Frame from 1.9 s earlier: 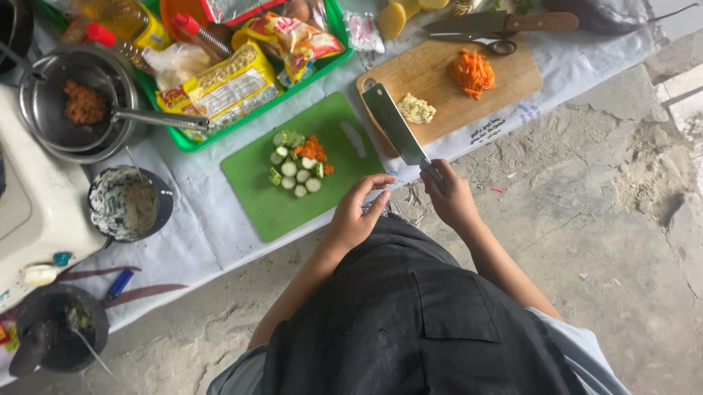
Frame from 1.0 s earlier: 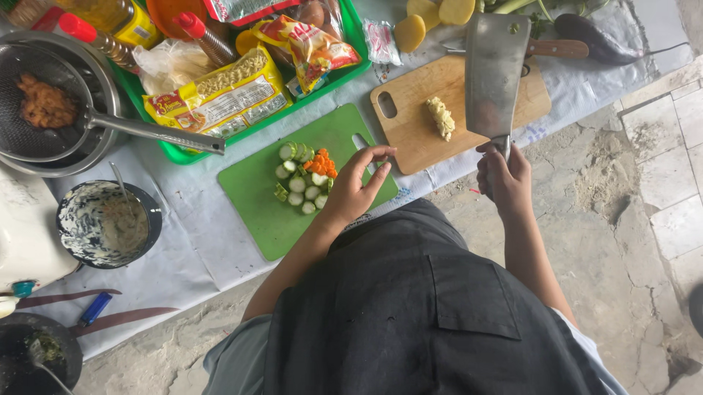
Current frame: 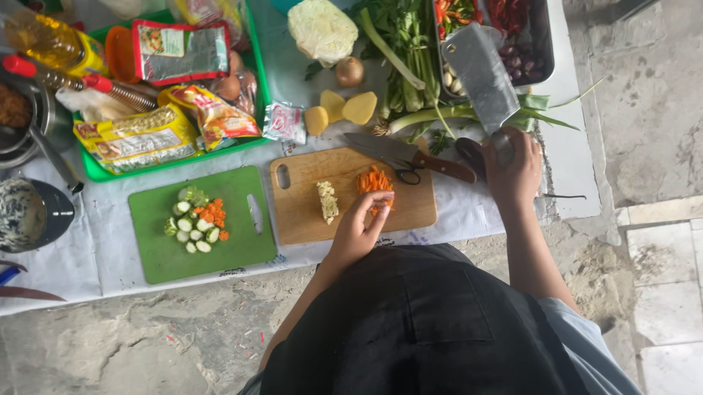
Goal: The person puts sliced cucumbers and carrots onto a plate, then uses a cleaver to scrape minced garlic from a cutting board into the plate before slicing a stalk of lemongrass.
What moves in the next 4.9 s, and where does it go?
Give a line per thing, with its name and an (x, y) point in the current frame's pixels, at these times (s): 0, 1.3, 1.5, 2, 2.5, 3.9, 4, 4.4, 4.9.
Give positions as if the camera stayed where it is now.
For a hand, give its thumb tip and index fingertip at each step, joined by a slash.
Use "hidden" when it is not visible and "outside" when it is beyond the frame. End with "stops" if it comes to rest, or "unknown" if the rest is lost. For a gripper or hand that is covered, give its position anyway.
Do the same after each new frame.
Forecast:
steel cleaver: (484, 83) (512, 83) (502, 84) (434, 146) (308, 224) (237, 231) (243, 231) (264, 233) (271, 230)
lemongrass stalk: (390, 53) (389, 66) (381, 33) (296, 159) (241, 263) (226, 267) (218, 263) stops
left hand: (388, 208)/(390, 195) (379, 35)/(348, 17) (386, 26)/(349, 4) (298, 167)/(289, 148) (259, 252)/(253, 246) (242, 253)/(242, 244) (239, 254)/(240, 245) stops
right hand: (486, 142)/(504, 128) (515, 144)/(531, 131) (498, 151)/(514, 136) (442, 205)/(435, 194) (330, 257)/(337, 259) (260, 265)/(265, 259) (266, 266)/(271, 260) (285, 269)/(295, 260) (287, 267)/(293, 263)

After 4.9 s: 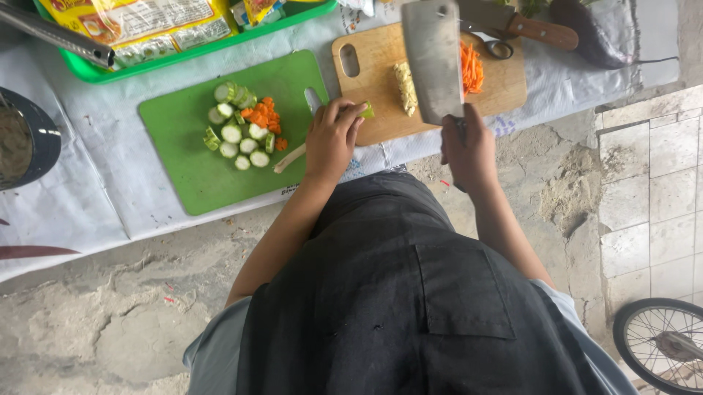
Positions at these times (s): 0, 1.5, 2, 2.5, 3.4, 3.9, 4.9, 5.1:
steel cleaver: (436, 68) outside outside outside outside hidden hidden hidden
lemongrass stalk: (323, 139) (323, 140) (323, 140) (323, 140) (323, 140) (373, 77) (381, 308) (366, 343)
wooden-handled knife: (514, 23) (514, 23) (487, 30) outside outside hidden hidden hidden
left hand: (361, 120)/(364, 106) (533, 84)/(547, 65) (530, 81)/(540, 63) (530, 95)/(537, 77) (487, 158)/(487, 145) (433, 214)/(430, 207) (410, 304)/(396, 314) (402, 343)/(391, 351)
right hand: (446, 119)/(445, 118) outside (549, 44)/(543, 15) outside (481, 94)/(475, 90) (376, 84)/(364, 75) (399, 312)/(393, 317) (392, 347)/(384, 351)

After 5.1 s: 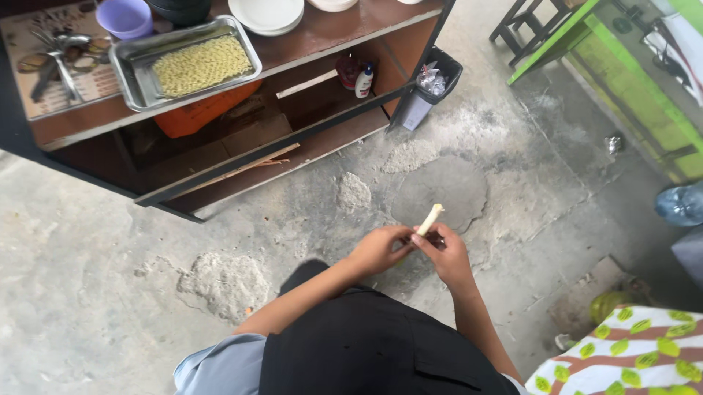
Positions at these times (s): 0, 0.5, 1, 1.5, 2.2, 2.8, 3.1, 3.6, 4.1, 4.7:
lemongrass stalk: (424, 228) (399, 168) (385, 119) (384, 123) (427, 244) (453, 318) (512, 377) outside outside outside
white oval plate: hidden outside (457, 20) (462, 29) (479, 334) (443, 360) outside outside outside outside
left hand: (414, 248)/(416, 236) (404, 179)/(406, 170) (395, 126)/(395, 116) (392, 123)/(398, 115) (443, 259)/(446, 258) (464, 327)/(459, 336) (514, 385)/outside outside outside outside
right hand: (416, 239)/(417, 231) (439, 160)/(435, 154) (429, 68)/(437, 57) (460, 89)/(460, 85) (424, 359)/(432, 360) outside outside outside outside outside

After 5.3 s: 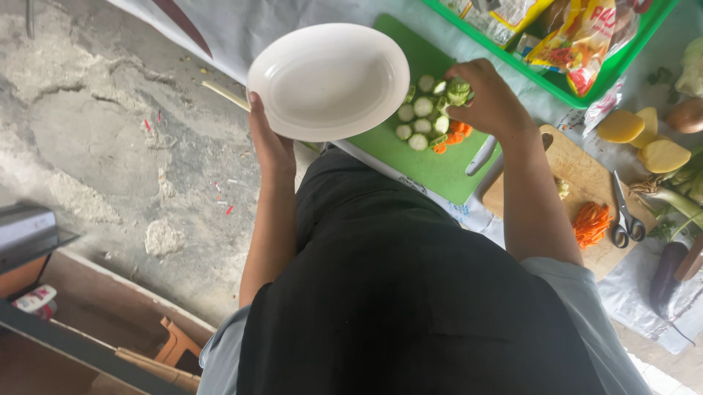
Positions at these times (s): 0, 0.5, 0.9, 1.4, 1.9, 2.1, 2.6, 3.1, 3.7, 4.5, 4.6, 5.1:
lemongrass stalk: (242, 105) (254, 80) (253, 76) (256, 80) (252, 74) (252, 65) (250, 56) (247, 62) (245, 61) (256, 58) stops
white oval plate: (328, 82) (338, 65) (338, 63) (337, 64) (333, 56) (332, 54) (332, 52) (326, 54) (318, 54) (336, 57) stops
cucumber slices: (429, 111) (416, 109) (417, 107) (408, 108) (401, 100) (401, 100) (368, 40) (441, 80) (358, 73) (363, 64) stops
left hand: (250, 97)/(262, 80) (261, 69)/(271, 63) (261, 64)/(272, 60) (261, 65)/(271, 60) (258, 60)/(268, 57) (255, 49)/(269, 46) (250, 42)/(270, 44) (253, 48)/(273, 49) (254, 48)/(269, 45) (263, 48)/(277, 43) stops
right hand: (451, 112)/(447, 75) (440, 108)/(446, 79) (439, 108)/(447, 81) (419, 86)/(429, 55) (428, 41)/(429, 13) (431, 105)/(437, 62) (391, 98)/(410, 66) (424, 54)/(435, 53) (344, 60)/(344, 48) (418, 132)/(427, 109) (411, 127)/(421, 107) (383, 117)/(402, 106)

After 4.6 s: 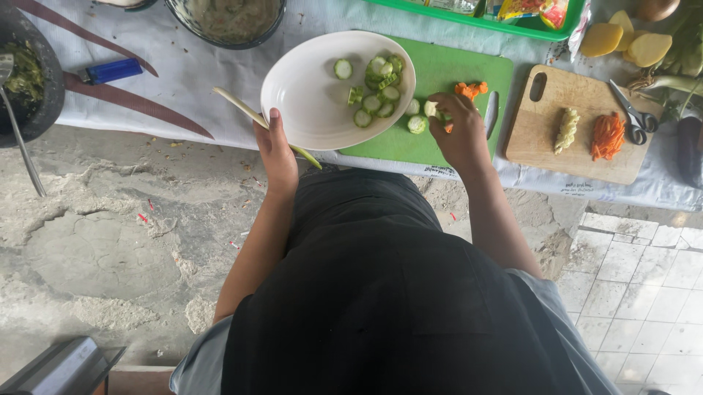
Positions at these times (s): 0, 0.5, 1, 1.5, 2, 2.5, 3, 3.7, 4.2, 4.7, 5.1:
lemongrass stalk: (264, 124) (262, 127) (262, 131) (265, 134) (273, 128) (278, 127) (275, 130) (285, 123) (287, 117) (294, 116) (296, 118)
white oval plate: (338, 90) (337, 88) (339, 90) (338, 91) (342, 90) (345, 91) (348, 90) (365, 88) (368, 87) (365, 90) (363, 91)
cucumber slices: (375, 88) (371, 88) (372, 91) (361, 87) (374, 82) (381, 85) (378, 85) (390, 65) (390, 72) (395, 81) (394, 82)
round carrot slices: (471, 91) (471, 91) (471, 91) (471, 91) (471, 91) (474, 113) (470, 118) (372, 94) (314, 107) (325, 106) (325, 107)
left hand: (271, 113)/(273, 99) (271, 115)/(273, 103) (272, 118)/(272, 107) (274, 121)/(277, 113) (282, 118)/(280, 105) (288, 117)/(281, 103) (286, 119)/(281, 108) (296, 125)/(298, 110) (295, 122)/(304, 117) (301, 119)/(309, 112) (305, 121)/(309, 109)
right hand: (431, 121)/(432, 98) (396, 121)/(412, 104) (421, 89)/(442, 83) (378, 49)/(374, 42) (408, 87)/(409, 68) (454, 111)/(470, 98) (454, 109)/(462, 118) (380, 62)/(370, 75) (348, 103)/(331, 87) (451, 155)/(464, 121) (454, 145)/(468, 128)

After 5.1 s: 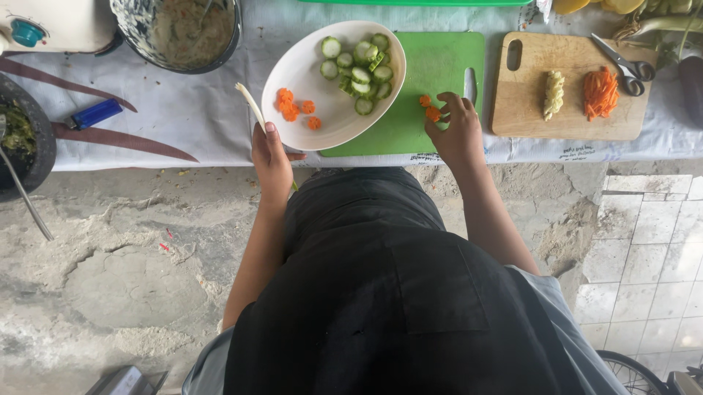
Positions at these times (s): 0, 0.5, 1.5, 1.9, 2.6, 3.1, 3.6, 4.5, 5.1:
steel cleaver: hidden hidden hidden hidden hidden (690, 95) (690, 95) outside (568, 135)
lemongrass stalk: (261, 123) (260, 123) (260, 125) (260, 128) (286, 142) (472, 122) (491, 102) (478, 117) (478, 117)
white oval plate: (333, 86) (333, 86) (340, 88) (338, 90) (361, 89) (349, 81) stops
cucumber slices: (359, 70) (358, 71) (362, 69) (362, 73) (379, 67) (366, 63) stops
round carrot slices: (293, 108) (293, 108) (297, 109) (296, 95) (323, 94) (316, 86) stops
left hand: (268, 123)/(275, 112) (266, 126)/(278, 119) (267, 130)/(278, 127) (272, 131)/(278, 129) (293, 142)/(291, 138) (469, 135)/(470, 116) (485, 132)/(496, 102) (540, 121)/(538, 106) (532, 94)/(534, 75)
right hand: (430, 122)/(441, 102) (418, 116)/(421, 95) (327, 137)/(314, 138) (310, 138)/(293, 140) (406, 127)/(398, 116) (505, 150)/(502, 138) (571, 158)/(569, 150) (684, 117)/(694, 113) (567, 188)/(570, 168)

